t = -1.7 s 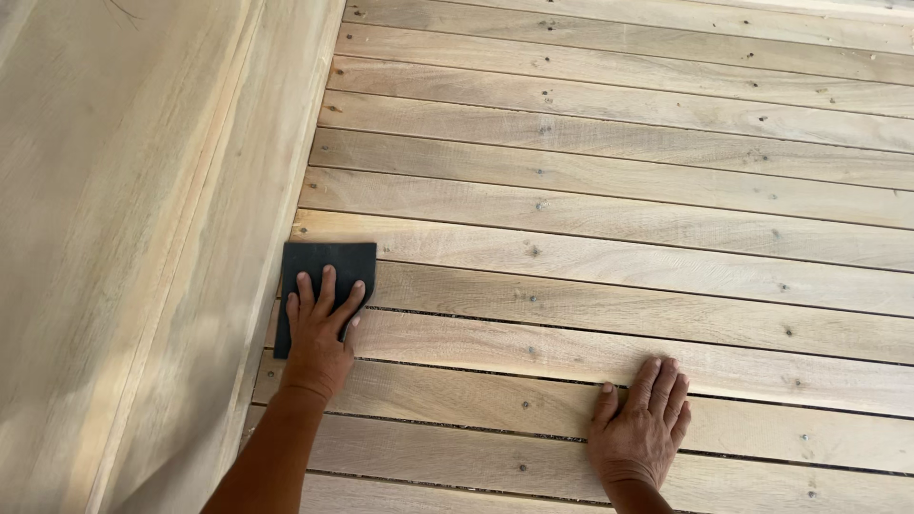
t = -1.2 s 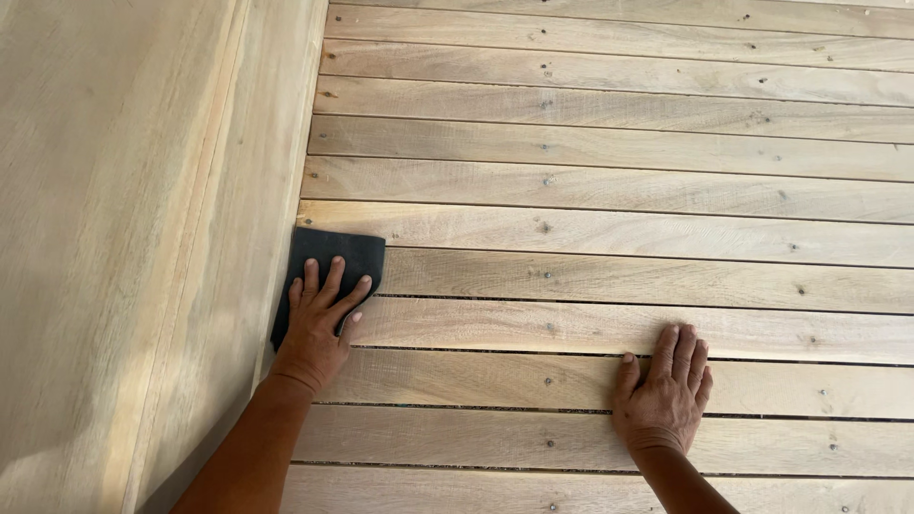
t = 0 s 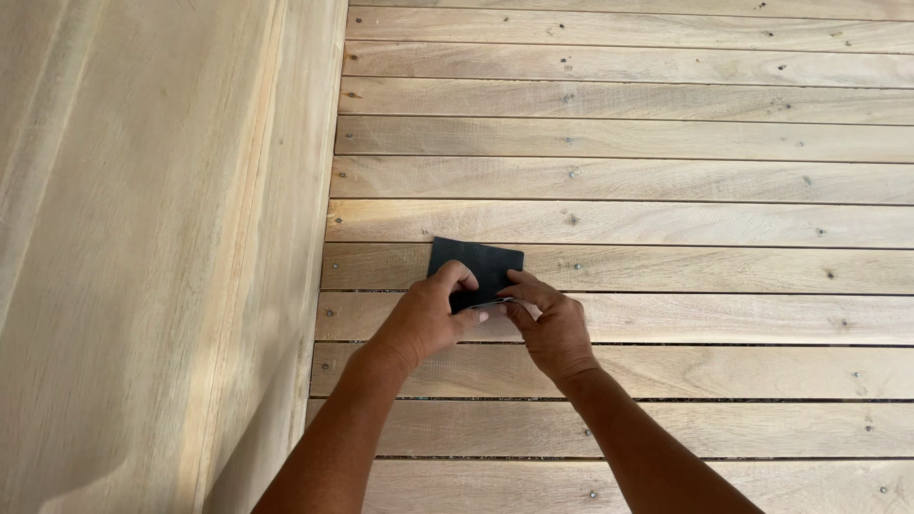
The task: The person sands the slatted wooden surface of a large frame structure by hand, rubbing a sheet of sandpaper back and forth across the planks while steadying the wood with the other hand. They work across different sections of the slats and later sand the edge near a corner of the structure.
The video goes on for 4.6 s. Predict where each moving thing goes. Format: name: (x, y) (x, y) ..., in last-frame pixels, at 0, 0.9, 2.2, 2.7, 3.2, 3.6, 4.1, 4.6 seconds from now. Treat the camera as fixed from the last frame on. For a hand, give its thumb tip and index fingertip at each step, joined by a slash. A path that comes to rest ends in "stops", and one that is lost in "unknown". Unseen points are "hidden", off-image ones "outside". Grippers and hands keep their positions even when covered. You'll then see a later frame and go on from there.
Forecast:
dark sandpaper sheet: (476, 273) (412, 302) (364, 296) (361, 298) (504, 326) (367, 334) (424, 337) (492, 350)
left hand: (485, 317)/(472, 290) (438, 341)/(431, 276) (388, 335)/(383, 275) (377, 334)/(380, 274) (520, 355)/(523, 302) (402, 356)/(386, 305) (456, 356)/(448, 309) (506, 375)/(515, 331)
right hand: (504, 308)/(501, 295) (629, 358)/(652, 319) stops

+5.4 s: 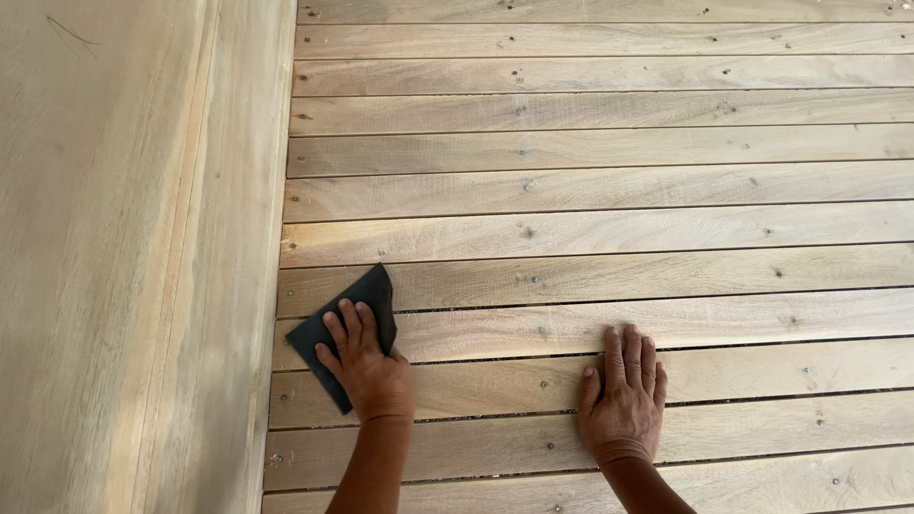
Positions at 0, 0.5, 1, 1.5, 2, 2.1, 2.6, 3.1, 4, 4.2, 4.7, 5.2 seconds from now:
dark sandpaper sheet: (347, 334) (331, 302) (393, 296) (507, 322) (508, 349) (479, 346) (495, 352) (443, 351) (388, 345) (385, 338) (358, 342) (386, 314)
left hand: (391, 345)/(364, 302) (369, 310)/(349, 270) (415, 313)/(414, 270) (518, 351)/(533, 308) (514, 375)/(524, 328) (488, 371)/(501, 327) (506, 382)/(514, 333) (466, 376)/(457, 322) (410, 366)/(412, 319) (418, 350)/(402, 309) (396, 357)/(385, 312) (410, 327)/(404, 284)

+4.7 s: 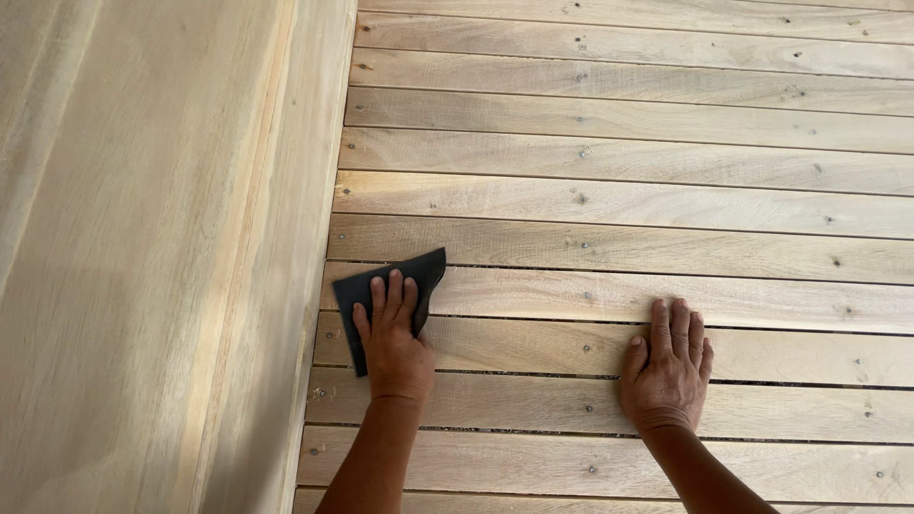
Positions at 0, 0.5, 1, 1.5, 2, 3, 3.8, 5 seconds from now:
dark sandpaper sheet: (388, 306) (417, 281) (522, 279) (582, 332) (502, 333) (370, 349) (502, 373) (512, 403)
left hand: (424, 325)/(416, 279) (440, 296)/(438, 253) (527, 304)/(550, 264) (583, 360)/(596, 313) (515, 362)/(515, 308) (400, 366)/(389, 316) (511, 401)/(511, 345) (525, 438)/(529, 374)
right hand: (640, 335)/(664, 298) (638, 337)/(661, 301) (636, 343)/(660, 306) (637, 346)/(656, 306) (634, 338)/(654, 303) (629, 317)/(651, 280) (603, 341)/(634, 299) (667, 400)/(715, 370)

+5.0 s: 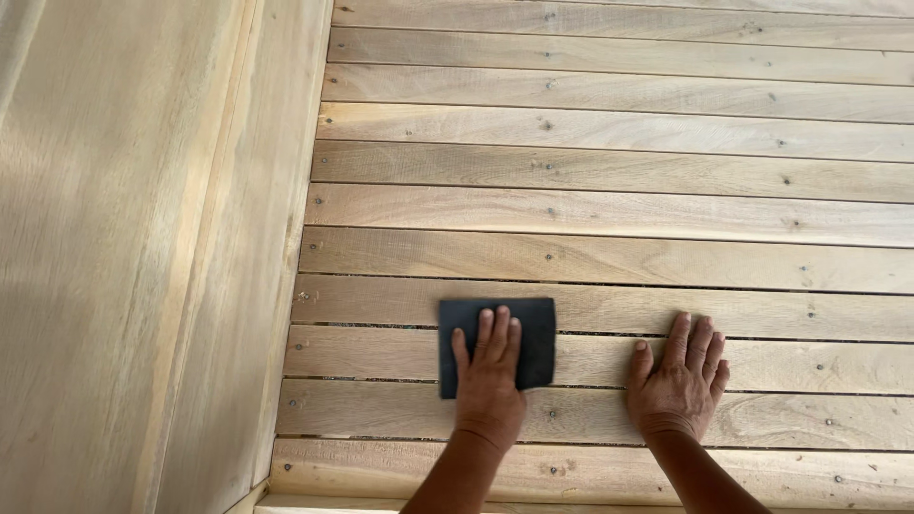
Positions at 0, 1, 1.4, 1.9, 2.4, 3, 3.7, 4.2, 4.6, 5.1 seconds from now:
dark sandpaper sheet: (496, 346) (385, 329) (530, 369) (471, 337) (422, 294) (410, 290) (555, 285) (553, 284) (473, 280) (593, 280)
left hand: (508, 378)/(511, 318) (418, 356)/(416, 305) (536, 408)/(553, 354) (493, 368)/(488, 311) (454, 315)/(438, 264) (443, 314)/(426, 262) (572, 311)/(572, 259) (575, 299)/(573, 248) (506, 294)/(500, 246) (616, 294)/(625, 253)
right hand: (642, 339)/(689, 312) (634, 346)/(678, 317) (636, 348)/(681, 319) (638, 346)/(683, 317) (636, 349)/(680, 321) (634, 351)/(672, 322) (602, 357)/(636, 323) (749, 297)/(783, 261) (741, 297)/(773, 263) (737, 301)/(769, 268)

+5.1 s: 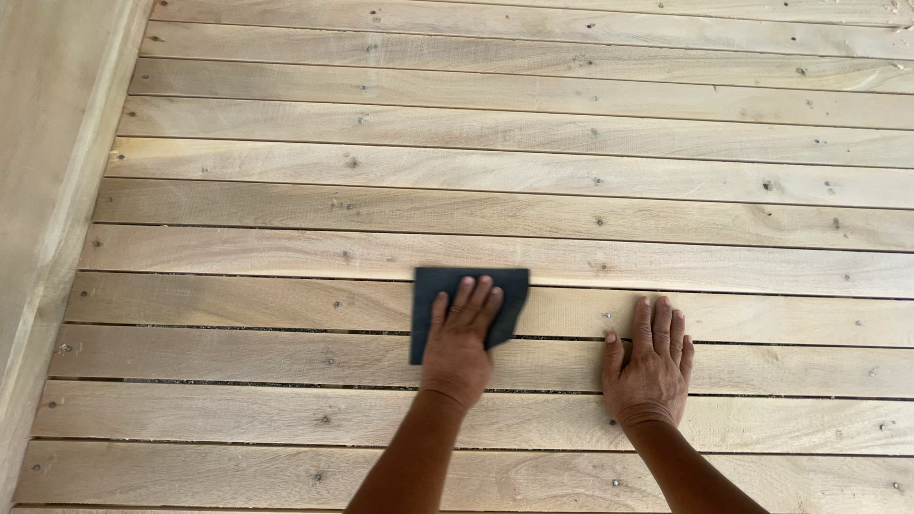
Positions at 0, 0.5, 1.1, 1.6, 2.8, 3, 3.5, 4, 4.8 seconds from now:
dark sandpaper sheet: (467, 311) (524, 278) (513, 274) (498, 313) (429, 320) (524, 336) (481, 290) (418, 291) (537, 256)
left hand: (492, 325)/(499, 283) (538, 302)/(553, 262) (523, 298)/(542, 258) (516, 341)/(521, 288) (464, 335)/(443, 286) (536, 363)/(549, 311) (506, 310)/(500, 259) (460, 296)/(438, 254) (559, 275)/(551, 229)
right hand: (615, 332)/(649, 297) (614, 336)/(650, 301) (617, 341)/(652, 305) (623, 347)/(658, 313) (614, 335)/(642, 299) (611, 336)/(632, 300) (645, 320)/(667, 283) (630, 324)/(652, 288) (625, 330)/(649, 291)

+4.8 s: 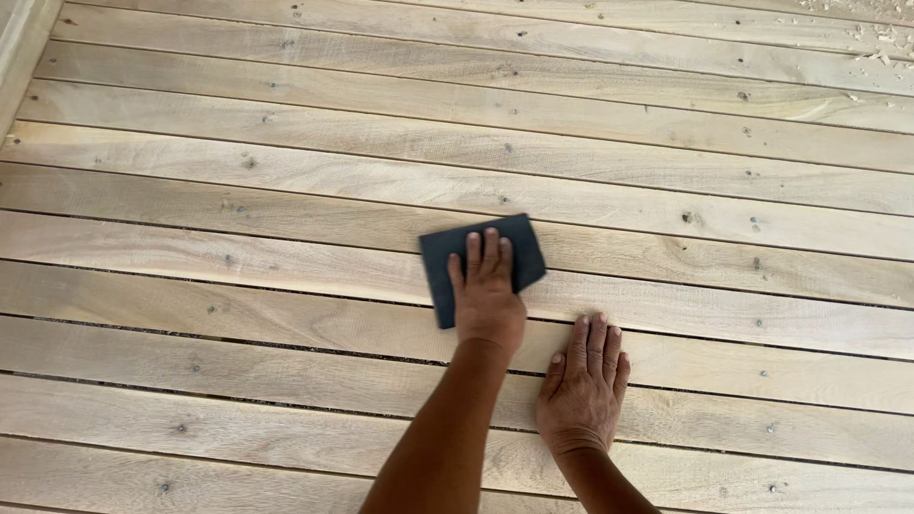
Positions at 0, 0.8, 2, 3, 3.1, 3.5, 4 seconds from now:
dark sandpaper sheet: (481, 267) (497, 361) (424, 388) (219, 359) (339, 352) (233, 342) (459, 395)
left hand: (502, 289)/(499, 240) (502, 393)/(529, 346) (433, 416)/(452, 364) (270, 353)/(247, 316) (365, 366)/(360, 317) (283, 347)/(267, 302) (463, 426)/(492, 377)
right hand: (558, 352)/(588, 314) (578, 350)/(601, 313) (601, 391)/(619, 355) (607, 392)/(626, 357) (607, 392)/(627, 357) (607, 394)/(626, 360) (597, 394)/(614, 358)

